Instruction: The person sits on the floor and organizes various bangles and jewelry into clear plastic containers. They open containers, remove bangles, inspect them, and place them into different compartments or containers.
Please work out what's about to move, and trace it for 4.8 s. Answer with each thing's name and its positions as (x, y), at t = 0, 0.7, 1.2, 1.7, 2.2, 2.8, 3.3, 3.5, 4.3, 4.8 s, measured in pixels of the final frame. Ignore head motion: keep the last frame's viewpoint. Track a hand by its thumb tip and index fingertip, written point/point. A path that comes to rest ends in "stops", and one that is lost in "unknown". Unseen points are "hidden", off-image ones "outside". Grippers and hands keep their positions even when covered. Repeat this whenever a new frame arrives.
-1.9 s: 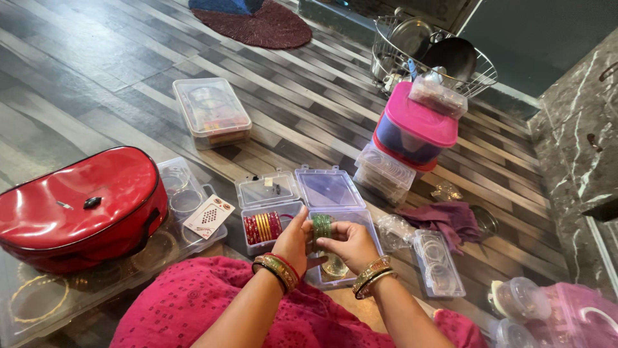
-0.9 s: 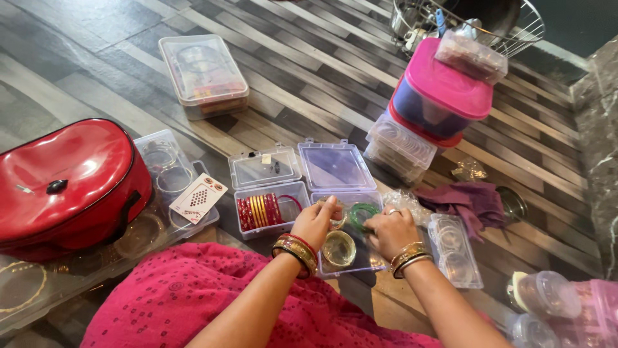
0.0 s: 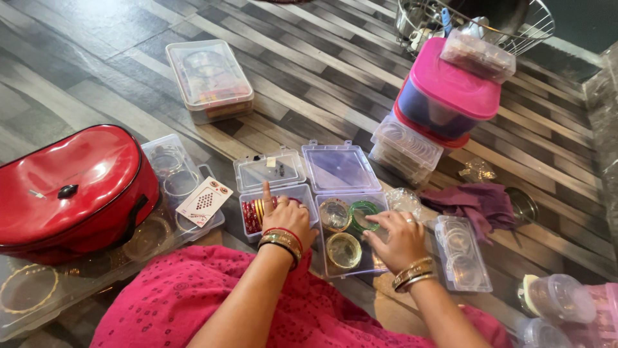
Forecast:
magenta-red bangle stack: (275, 203) (284, 217) (288, 216) (288, 216) (303, 217) (307, 237) (325, 228) (364, 231) (372, 246) (376, 259)
left hand: (313, 229)/(300, 209) (257, 222)/(256, 208) (257, 224)/(252, 207) (259, 219)/(257, 207) (286, 200)/(306, 204) (265, 198)/(323, 219) (288, 197)/(333, 218) (324, 214)/(338, 219) (335, 275)/(340, 262) (318, 245)/(327, 231)
right hand: (364, 234)/(368, 219) (297, 219)/(295, 220) (291, 215)/(293, 218) (287, 216)/(292, 216) (307, 225)/(305, 217) (309, 240)/(305, 232) (330, 235)/(324, 225) (365, 243)/(367, 238) (375, 265)/(375, 256) (355, 227)/(358, 223)

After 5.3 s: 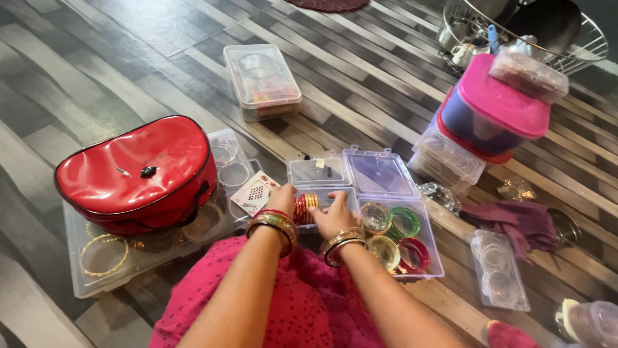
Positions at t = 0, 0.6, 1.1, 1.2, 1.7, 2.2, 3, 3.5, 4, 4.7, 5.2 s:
gold-edged red bangles: (311, 206) (309, 200) (339, 204) (345, 208) (368, 217) (376, 216) (427, 268) (472, 286) (486, 286) stops
red studded bangles: (300, 210) (299, 201) (325, 209) (332, 215) (356, 228) (358, 216) (412, 250) (424, 265) (454, 271) (435, 259) (450, 267)
left hand: (291, 189)/(288, 191) (293, 182)/(285, 187) (313, 182)/(333, 199) (315, 182)/(342, 201) (342, 200)/(362, 212) (361, 221)/(365, 213) (367, 215)/(371, 230) (410, 273)/(415, 275) (408, 266)/(418, 268) (397, 260)/(404, 265) (407, 261)/(419, 265)
right hand: (311, 209)/(333, 194) (296, 216)/(321, 190) (328, 219)/(358, 167) (333, 222)/(369, 167) (360, 228)/(394, 185) (365, 229)/(405, 182) (428, 255)/(419, 244) (448, 296)/(437, 287) (428, 295)/(438, 248) (528, 317)/(499, 247) (514, 312)/(492, 246)

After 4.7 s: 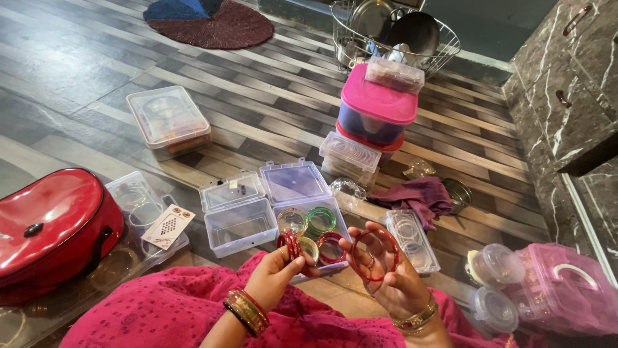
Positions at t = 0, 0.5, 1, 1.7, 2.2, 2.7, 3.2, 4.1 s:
red studded bangles: (291, 246) (296, 249) (320, 267) (322, 273) (323, 272) (303, 271) (302, 268) (320, 262)
left hand: (302, 258)/(311, 261) (303, 257)/(316, 257) (282, 235)/(336, 257) (279, 239)/(340, 268) (304, 261)/(315, 260) (286, 243)/(327, 257) (298, 245)/(312, 253) (309, 263)/(313, 259)
right hand: (388, 276)/(369, 223) (378, 275)/(364, 224) (327, 293)/(323, 242) (318, 301)/(313, 251) (309, 299)/(326, 227) (302, 309)/(324, 225) (300, 292)/(305, 278) (346, 260)/(337, 260)

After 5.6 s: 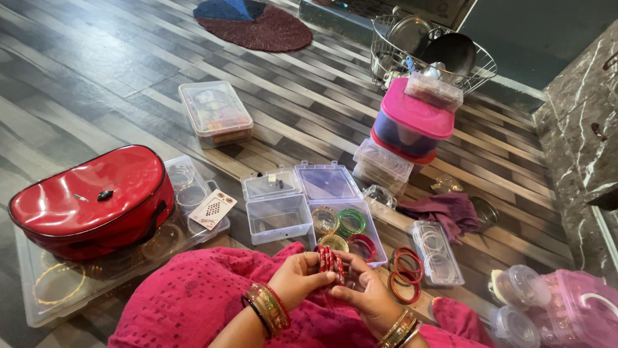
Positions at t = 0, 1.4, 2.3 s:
red studded bangles: (330, 264) (350, 269) (329, 262)
left hand: (332, 275)/(338, 265) (319, 268)/(313, 253) (293, 226)/(326, 234)
right hand: (334, 291)/(332, 255) (387, 290)/(376, 237) (320, 288)/(327, 235)

